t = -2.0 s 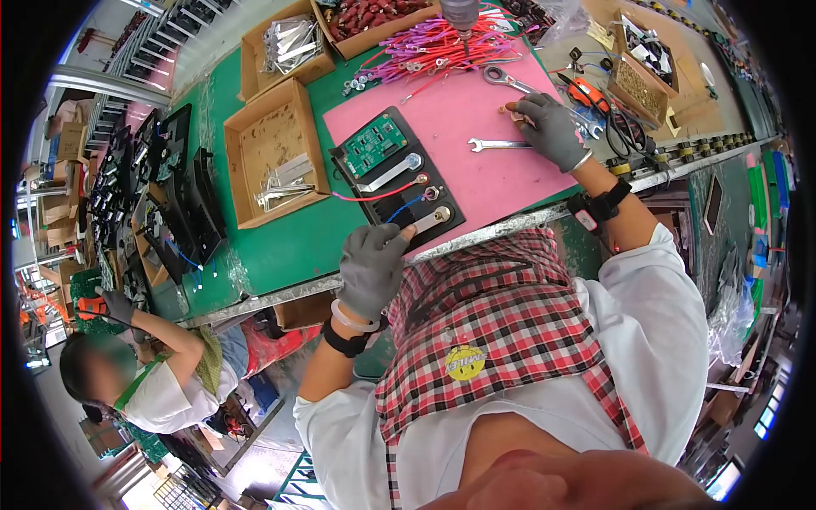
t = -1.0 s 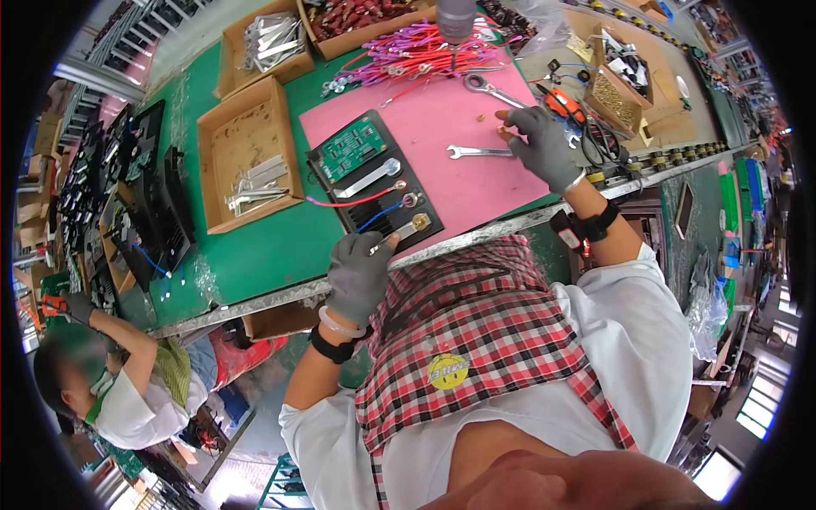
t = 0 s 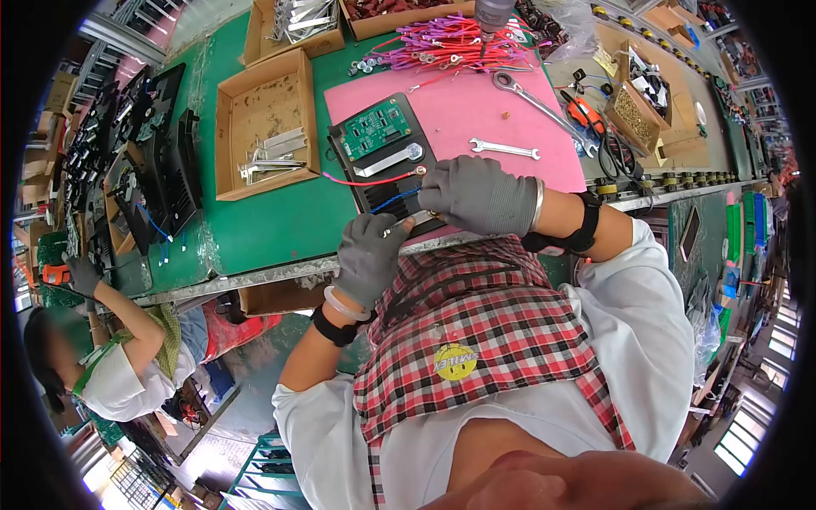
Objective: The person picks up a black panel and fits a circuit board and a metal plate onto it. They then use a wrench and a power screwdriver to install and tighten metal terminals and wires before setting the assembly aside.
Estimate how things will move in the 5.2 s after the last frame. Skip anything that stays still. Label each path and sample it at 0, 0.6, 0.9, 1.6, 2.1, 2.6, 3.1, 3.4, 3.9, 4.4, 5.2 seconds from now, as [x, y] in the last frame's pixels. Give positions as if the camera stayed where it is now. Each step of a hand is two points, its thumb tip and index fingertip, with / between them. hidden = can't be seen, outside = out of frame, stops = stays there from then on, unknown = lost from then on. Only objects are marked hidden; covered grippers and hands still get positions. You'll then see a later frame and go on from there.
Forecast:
small brass ring washer: hidden hidden hidden hidden hidden [508, 116] [435, 213] [433, 211] [435, 209] [435, 209] hidden
left hand: [391, 241]/[409, 222] [392, 241]/[410, 223] [392, 242]/[409, 222] [391, 242]/[410, 225] [393, 241]/[409, 225] [393, 244]/[410, 224] [391, 244]/[408, 225] [392, 242]/[408, 223] [389, 248]/[404, 220] [367, 239]/[360, 226] [374, 207]/[374, 203]
right hand: [443, 210]/[436, 199] [453, 226]/[451, 198] [450, 226]/[445, 204] [444, 217]/[437, 195] [439, 217]/[440, 200] [511, 119]/[509, 108] [445, 217]/[433, 207] [440, 219]/[438, 197] [449, 216]/[444, 197] [450, 212]/[444, 198] [446, 209]/[443, 190]

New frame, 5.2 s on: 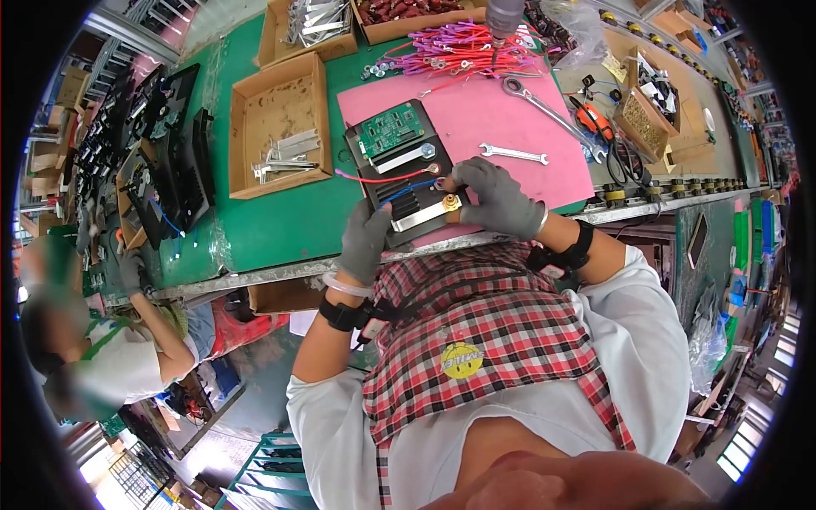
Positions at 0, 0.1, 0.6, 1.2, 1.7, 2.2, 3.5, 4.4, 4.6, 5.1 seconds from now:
large ratchet wrench: [556, 117] [556, 117] [556, 117] [556, 117] [556, 117] [556, 117] [556, 117] [508, 188] stops
left hand: [385, 208]/[385, 205] [382, 202]/[391, 199] [396, 205]/[396, 198] [394, 204]/[391, 191] [395, 209]/[388, 191] [395, 206]/[395, 199] [389, 207]/[390, 203] [379, 192]/[378, 190] [386, 194]/[378, 188] [389, 194]/[379, 183]
right hand: [455, 211]/[452, 193] [455, 212]/[454, 194] [453, 215]/[459, 198] [465, 219]/[471, 202] [464, 217]/[468, 202] [462, 214]/[470, 201] [482, 185]/[478, 163] [506, 189]/[500, 175] [497, 194]/[494, 183] [492, 191]/[492, 190]

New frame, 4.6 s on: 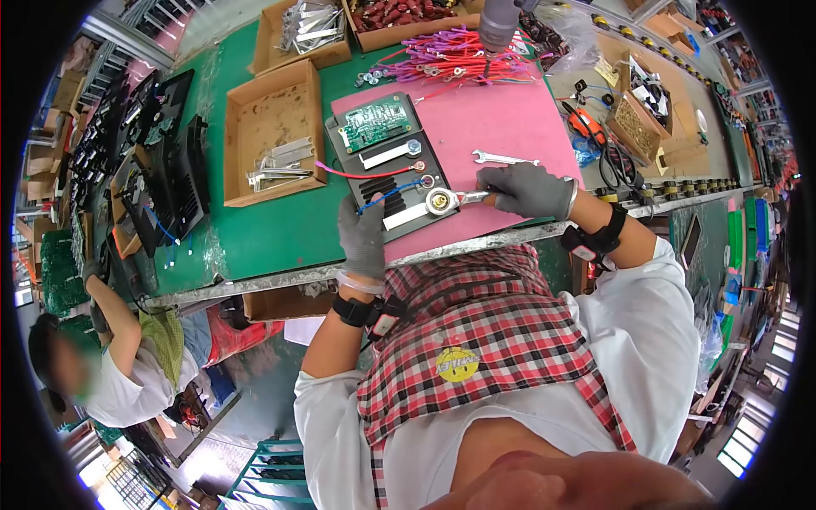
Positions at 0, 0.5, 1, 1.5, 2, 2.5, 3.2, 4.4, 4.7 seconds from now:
large ratchet wrench: [500, 194] [502, 190] [499, 184] [492, 171] [496, 220] [498, 178] [501, 217] [501, 193] [500, 196]
left hand: [380, 202]/[373, 196] [383, 202]/[373, 190] [383, 201]/[377, 189] [377, 197]/[376, 192] [382, 201]/[374, 190] [380, 203]/[370, 185] [387, 210]/[373, 190] [382, 206]/[372, 192] [392, 219]/[375, 201]
right hand: [490, 201]/[487, 190] [486, 198]/[486, 197] [483, 194]/[494, 195] [481, 186]/[494, 185] [481, 224]/[478, 223] [490, 184]/[490, 180] [484, 214]/[483, 216] [486, 197]/[488, 197] [486, 200]/[488, 198]

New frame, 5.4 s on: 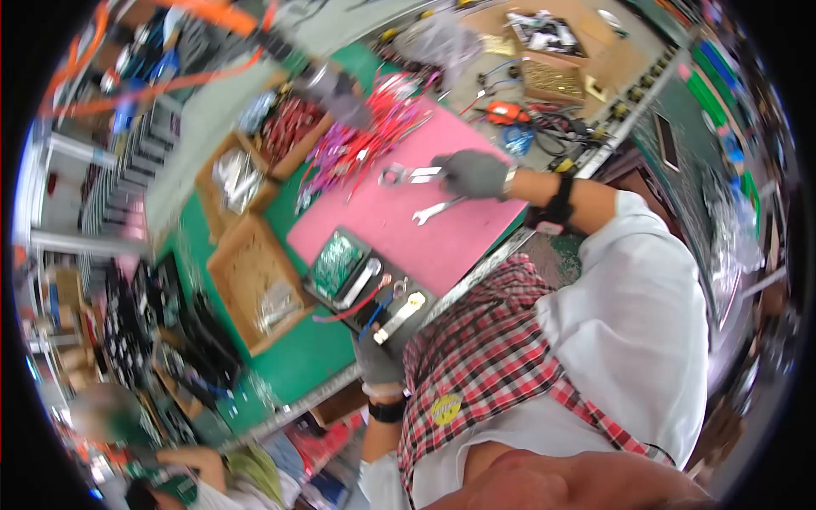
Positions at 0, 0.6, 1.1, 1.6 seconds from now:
large ratchet wrench: [441, 172] [433, 210] stops
black panel with circuit board: [369, 287] [363, 293] [364, 303] [364, 301]
red wire with ring terminal: hidden [483, 101] [422, 87] [437, 82]
left hand: [395, 331]/[377, 320] [390, 341]/[375, 326] [390, 353]/[369, 332] [389, 354]/[372, 333]
right hand: [441, 191]/[434, 180] [495, 118]/[489, 117] [429, 96]/[429, 86] [460, 100]/[443, 89]

